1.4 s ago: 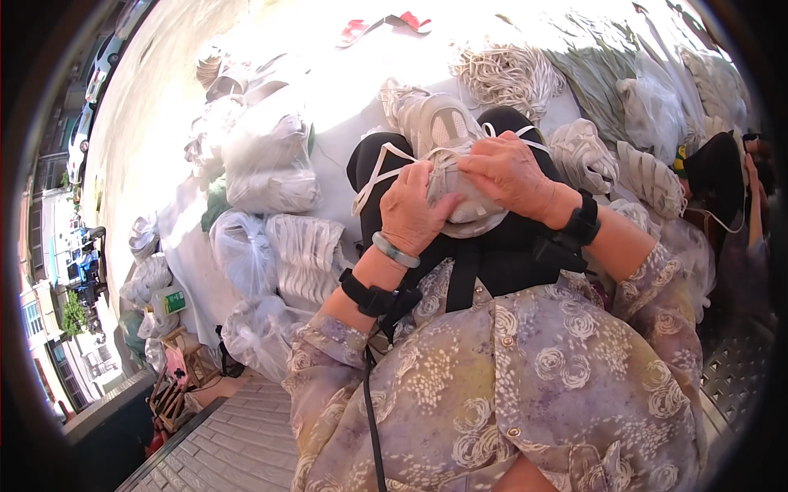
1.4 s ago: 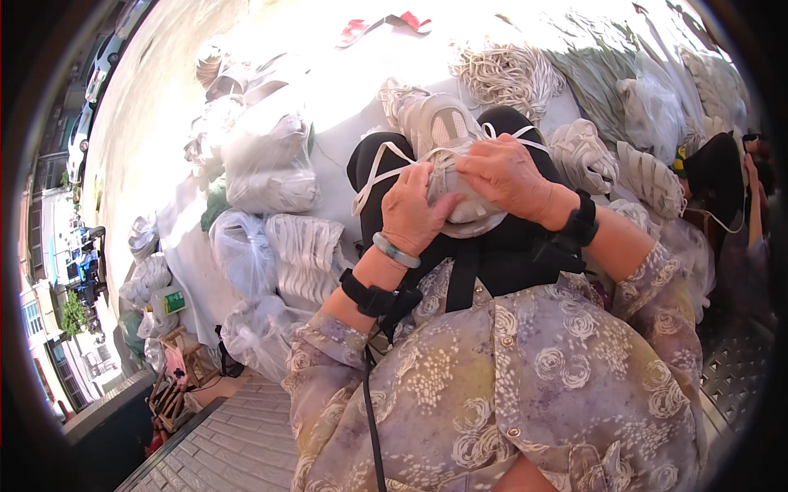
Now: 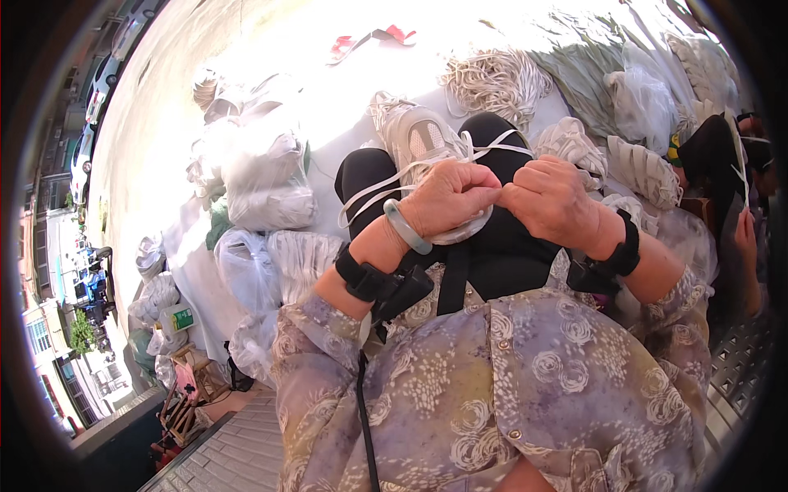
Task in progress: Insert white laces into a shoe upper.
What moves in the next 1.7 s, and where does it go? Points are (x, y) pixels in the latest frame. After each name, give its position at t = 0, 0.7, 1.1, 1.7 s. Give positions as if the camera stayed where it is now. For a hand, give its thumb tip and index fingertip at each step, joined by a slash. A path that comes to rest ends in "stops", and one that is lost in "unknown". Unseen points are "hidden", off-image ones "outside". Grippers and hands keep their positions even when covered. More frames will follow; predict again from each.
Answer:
left hand: (496, 195)/(498, 200) (429, 191)/(427, 189) (442, 186)/(441, 183) (431, 190)/(429, 187)
right hand: (515, 203)/(519, 202) (468, 192)/(474, 174) stops

